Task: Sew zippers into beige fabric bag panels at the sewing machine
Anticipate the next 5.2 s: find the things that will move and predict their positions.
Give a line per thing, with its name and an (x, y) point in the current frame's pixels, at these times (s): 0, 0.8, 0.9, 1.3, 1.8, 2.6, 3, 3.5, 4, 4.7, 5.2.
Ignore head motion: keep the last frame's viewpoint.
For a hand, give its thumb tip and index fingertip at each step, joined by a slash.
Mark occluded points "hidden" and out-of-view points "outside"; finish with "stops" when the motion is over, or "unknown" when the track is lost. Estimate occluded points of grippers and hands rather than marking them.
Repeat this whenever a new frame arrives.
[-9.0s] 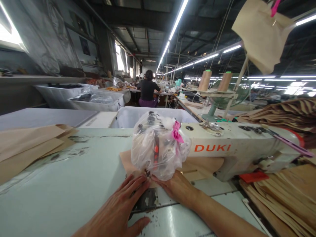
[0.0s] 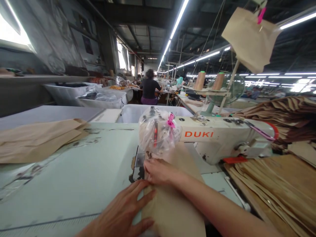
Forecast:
beige fabric panel with zipper: (173, 194) (176, 177) (175, 177) (171, 183) (170, 182) (171, 176) (171, 167) (172, 161) (170, 160) (169, 162) (165, 177)
left hand: (148, 225)/(155, 196) (149, 207)/(156, 182) (149, 205)/(155, 180) (150, 207)/(153, 181) (149, 216)/(150, 183) (146, 213)/(152, 180) (145, 199)/(152, 170) (148, 189)/(153, 164) (150, 185)/(154, 162) (152, 182)/(155, 162) unknown
right hand: (149, 178)/(146, 173) (155, 178)/(149, 169) (155, 175)/(149, 168) (152, 161)/(149, 157) unknown

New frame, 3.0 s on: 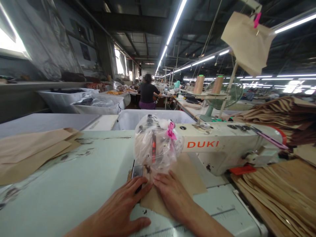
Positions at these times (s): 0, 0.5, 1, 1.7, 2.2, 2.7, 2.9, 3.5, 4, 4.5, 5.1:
beige fabric panel with zipper: (173, 179) (174, 172) (172, 171) (171, 173) (167, 193) (163, 218) (181, 215) (181, 199) (179, 195) (180, 191) (178, 193)
left hand: (145, 222)/(152, 185) (148, 209)/(153, 177) (150, 203)/(154, 175) (152, 201)/(155, 175) unknown
right hand: (158, 188)/(150, 183) (157, 182)/(149, 174) (160, 184)/(150, 176) (161, 183)/(153, 175) unknown

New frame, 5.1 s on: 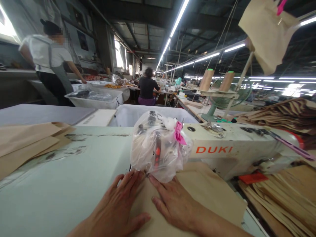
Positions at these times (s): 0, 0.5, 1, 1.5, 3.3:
beige fabric panel with zipper: (180, 204) (176, 219) outside outside outside
purple thread snips: (293, 147) (293, 147) (287, 150) (140, 200) (298, 153)
left hand: (144, 216)/(145, 177) (137, 222)/(140, 183) (124, 212)/(134, 208) (126, 202)/(130, 205) outside/(135, 211)
right hand: (153, 201)/(148, 177) (196, 183)/(190, 174) (278, 151)/(282, 159) (146, 209)/(149, 205) (173, 218)/(178, 214)

